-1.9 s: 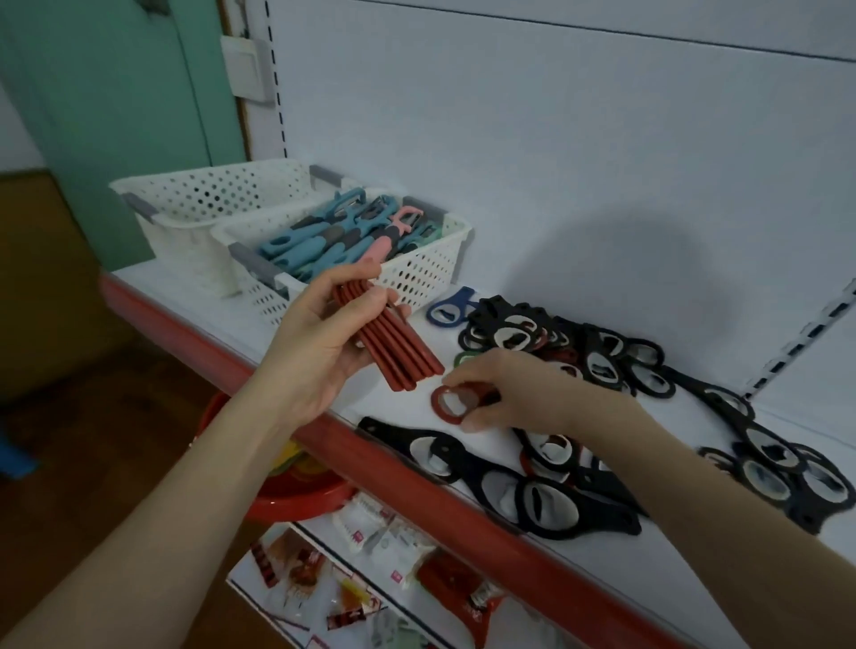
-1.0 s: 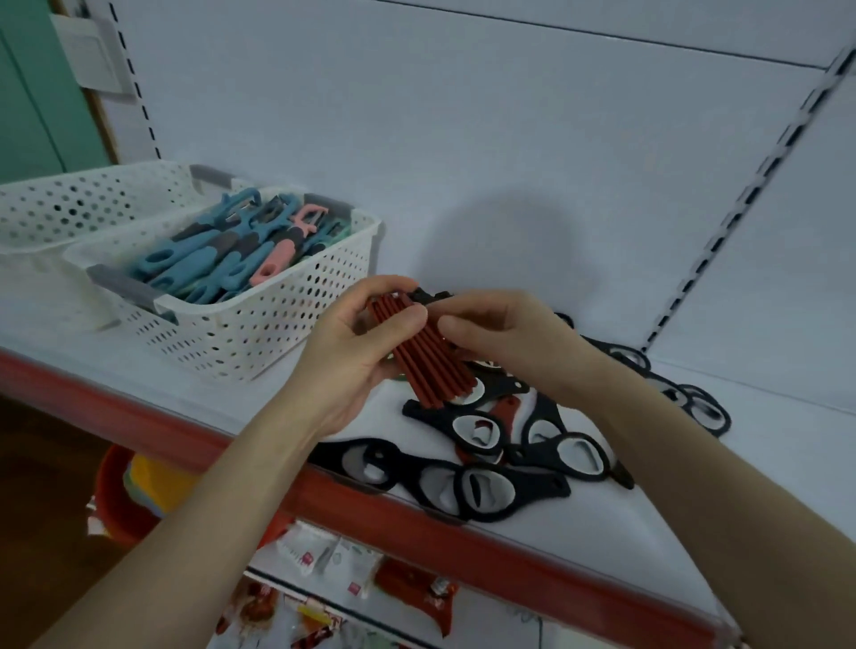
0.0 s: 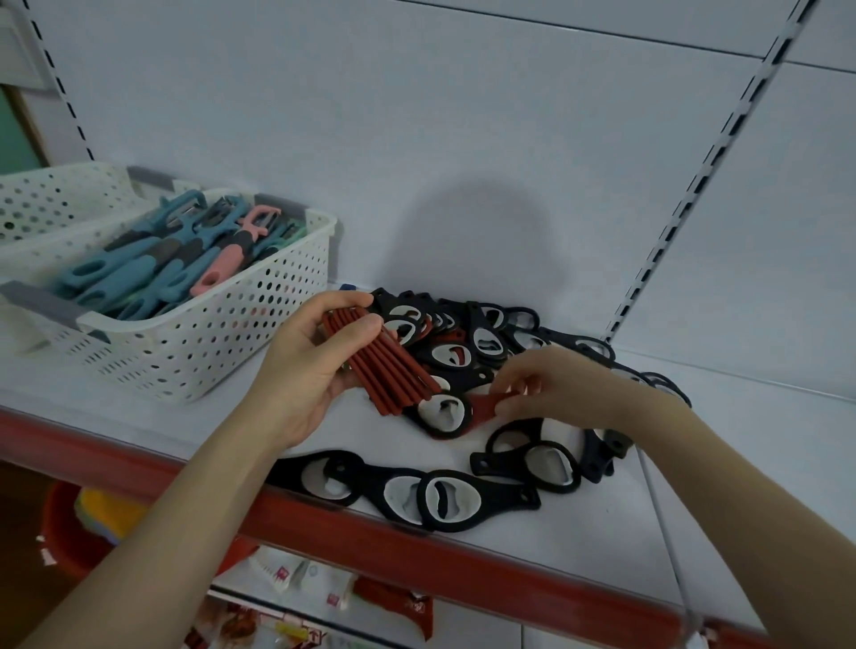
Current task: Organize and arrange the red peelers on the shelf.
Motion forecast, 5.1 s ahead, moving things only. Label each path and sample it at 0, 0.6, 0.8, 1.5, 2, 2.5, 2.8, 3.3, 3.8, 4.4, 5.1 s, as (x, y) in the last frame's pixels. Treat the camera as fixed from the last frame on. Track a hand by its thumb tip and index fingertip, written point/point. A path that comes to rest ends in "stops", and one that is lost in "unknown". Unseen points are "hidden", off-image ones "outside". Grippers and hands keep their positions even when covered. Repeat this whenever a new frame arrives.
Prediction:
stack of red peelers: (380, 361) (472, 336) (501, 342) (563, 339) (658, 385) outside outside outside outside outside outside
red peeler: (479, 408) (502, 322) hidden hidden hidden hidden hidden hidden hidden hidden hidden
left hand: (376, 326)/(378, 299) (471, 303)/(468, 268) (510, 303)/(496, 257) (589, 303)/(577, 257) (724, 367)/(710, 302) outside outside outside outside outside/(790, 419) (850, 445)/(798, 418)
right hand: (489, 406)/(485, 396) (508, 335)/(485, 351) (529, 331)/(510, 351) (527, 397)/(532, 365) (611, 441)/(608, 422) outside outside outside outside outside outside

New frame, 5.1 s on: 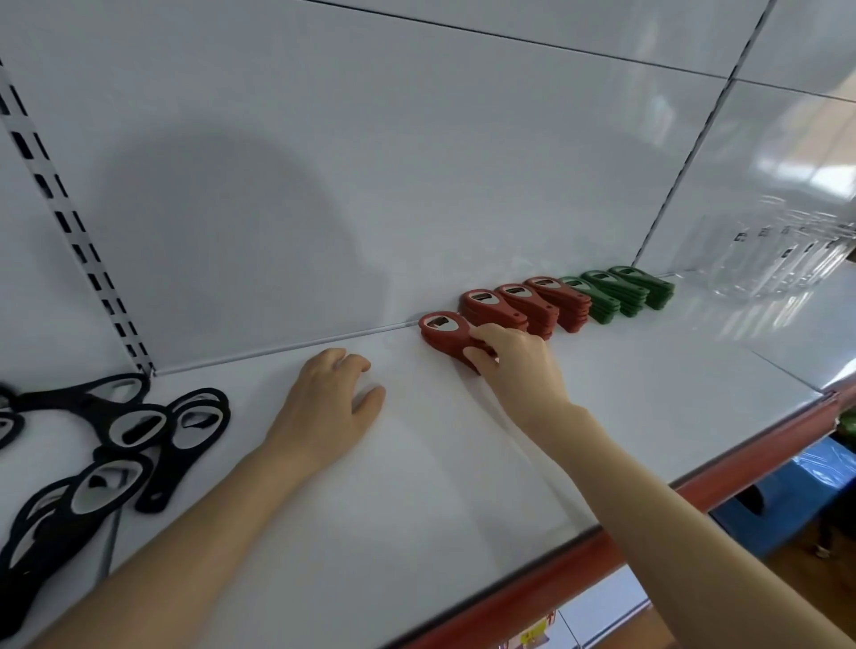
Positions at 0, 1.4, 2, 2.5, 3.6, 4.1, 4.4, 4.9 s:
stack of red peelers: (455, 337) (456, 325) (458, 321) stops
left hand: (385, 383)/(365, 367) (379, 377)/(366, 356) (385, 380)/(365, 364) (378, 378)/(365, 358) (378, 378)/(366, 356) (376, 380)/(364, 358) (427, 344)/(413, 347) (435, 346)/(440, 312)
right hand: (468, 344)/(470, 327) (472, 335)/(474, 326) (470, 347)/(473, 320) (475, 336)/(475, 321) (465, 329)/(475, 308) (459, 337)/(457, 312) (464, 343)/(465, 306) (468, 342)/(466, 313)

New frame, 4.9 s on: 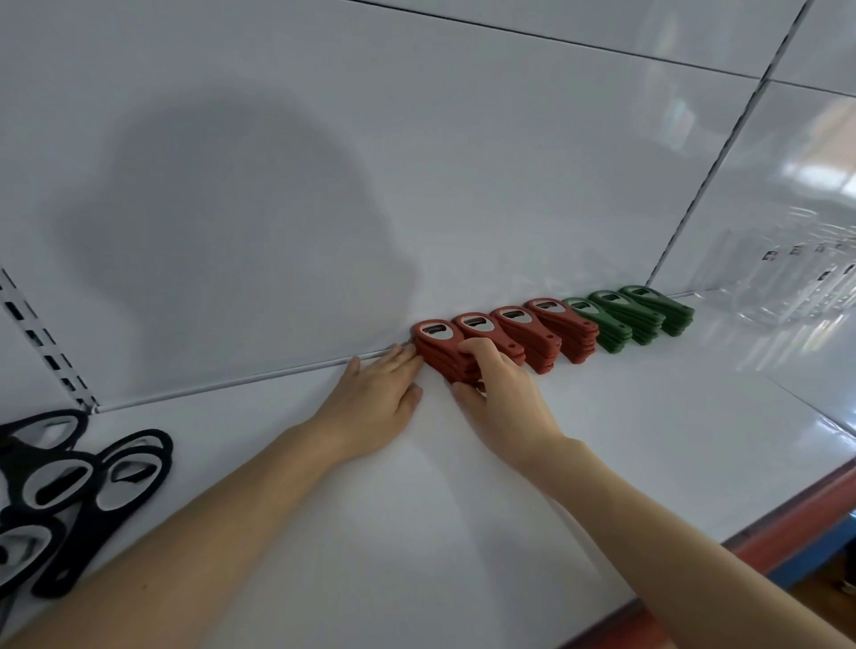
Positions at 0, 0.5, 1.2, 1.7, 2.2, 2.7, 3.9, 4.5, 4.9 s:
stack of red peelers: (444, 348) (442, 346) (443, 347) (445, 347) (445, 347) (464, 344) stops
left hand: (419, 379)/(426, 339) (418, 380)/(427, 339) (418, 380)/(419, 323) (418, 380)/(424, 326) (408, 391)/(400, 372) (82, 573)/(87, 558) unknown
right hand: (454, 377)/(454, 342) (456, 367)/(457, 345) (452, 366)/(456, 341) (451, 371)/(458, 343) (460, 377)/(472, 333) (226, 419)/(210, 376) outside outside outside

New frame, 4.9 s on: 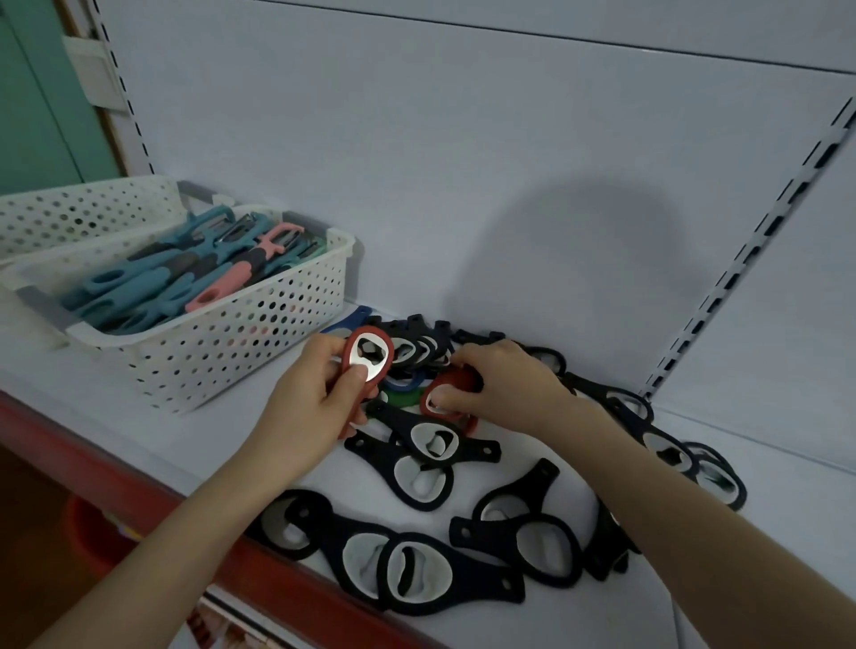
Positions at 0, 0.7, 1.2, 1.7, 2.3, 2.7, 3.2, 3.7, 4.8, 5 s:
thin stack of red peelers: (365, 364) (398, 343) (372, 361) (415, 359) (351, 360) (378, 364) (466, 344) (747, 424) outside outside
red peeler: (451, 393) (488, 379) (387, 367) hidden hidden hidden hidden hidden hidden hidden
red peeler: hidden (461, 416) (465, 411) (449, 339) hidden hidden hidden hidden hidden hidden
red peeler: hidden hidden hidden (459, 402) (455, 404) (418, 335) hidden hidden hidden hidden
left hand: (364, 363)/(367, 355) (396, 323)/(409, 331) (374, 350)/(381, 343) (437, 367)/(447, 327) (361, 352)/(371, 314) (397, 353)/(396, 282) (481, 331)/(483, 253) (759, 401)/(765, 345) outside outside
right hand: (430, 392)/(448, 369) (498, 361)/(499, 348) (469, 423)/(456, 394) (469, 344)/(465, 354) (453, 417)/(447, 383) (427, 333)/(421, 341) (488, 320)/(465, 354) (745, 482)/(716, 450) outside outside

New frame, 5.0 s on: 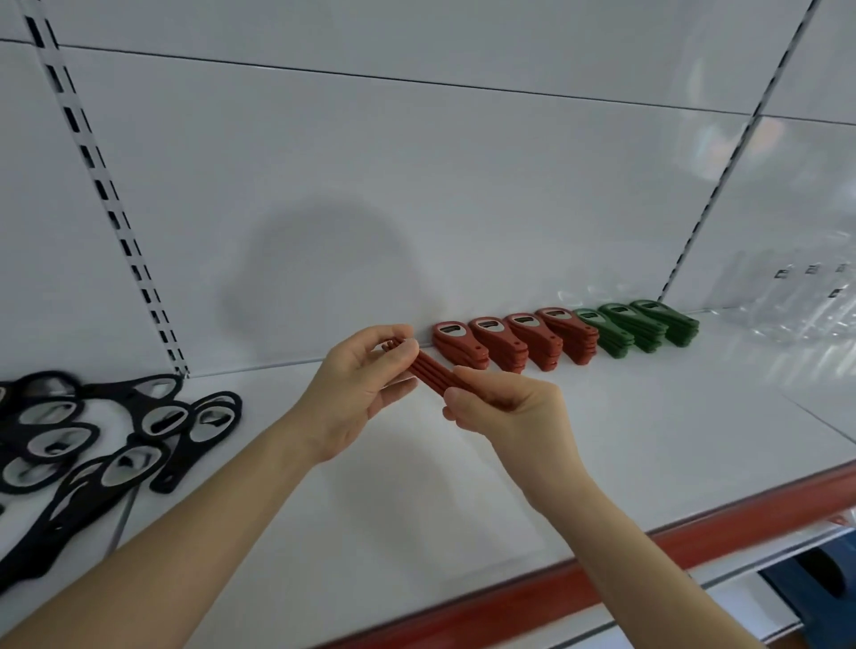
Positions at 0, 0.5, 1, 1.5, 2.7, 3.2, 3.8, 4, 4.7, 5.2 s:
thin stack of red peelers: (429, 371) (428, 371) (416, 356) stops
left hand: (413, 343)/(421, 334) (361, 423)/(361, 393) (363, 420)/(362, 385) (374, 411)/(364, 384) (372, 409)/(364, 382) stops
right hand: (445, 393)/(438, 379) (447, 387)/(440, 383) (431, 370)/(430, 366) (423, 369)/(428, 368) (436, 369)/(432, 365) (435, 369)/(430, 367) (438, 357)/(448, 355) (463, 350)/(469, 339) (433, 359)/(436, 366) (422, 370)/(433, 357)

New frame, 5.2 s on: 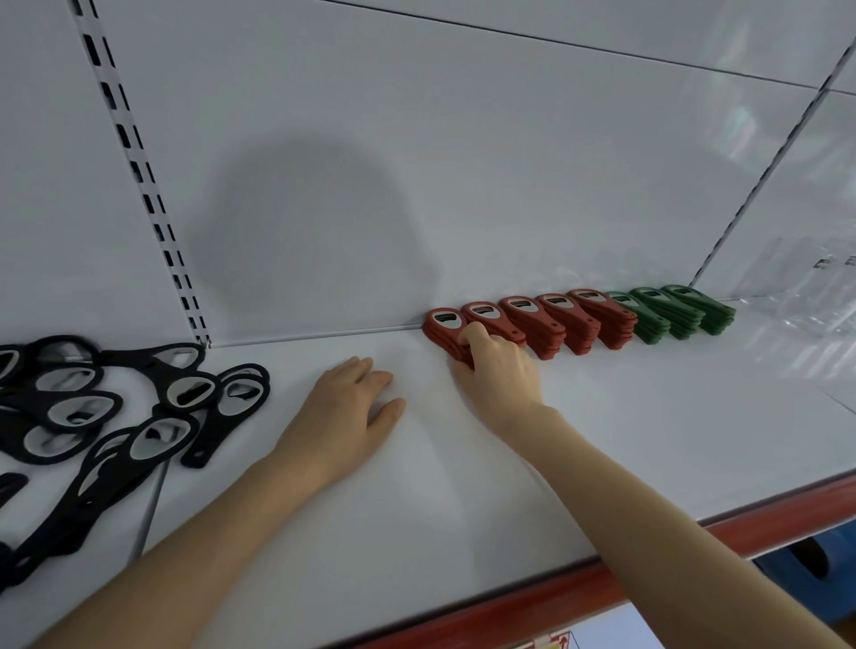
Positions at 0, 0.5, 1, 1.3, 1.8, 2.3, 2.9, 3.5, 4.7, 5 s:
right hand: (456, 348)/(466, 335) (490, 322)/(499, 315) (468, 330)/(474, 343) (457, 348)/(466, 331) (483, 348)/(478, 330) (487, 335)/(496, 320) (558, 320)/(548, 337) (499, 347)/(511, 327) (474, 356)/(474, 330) (476, 359)/(468, 336)

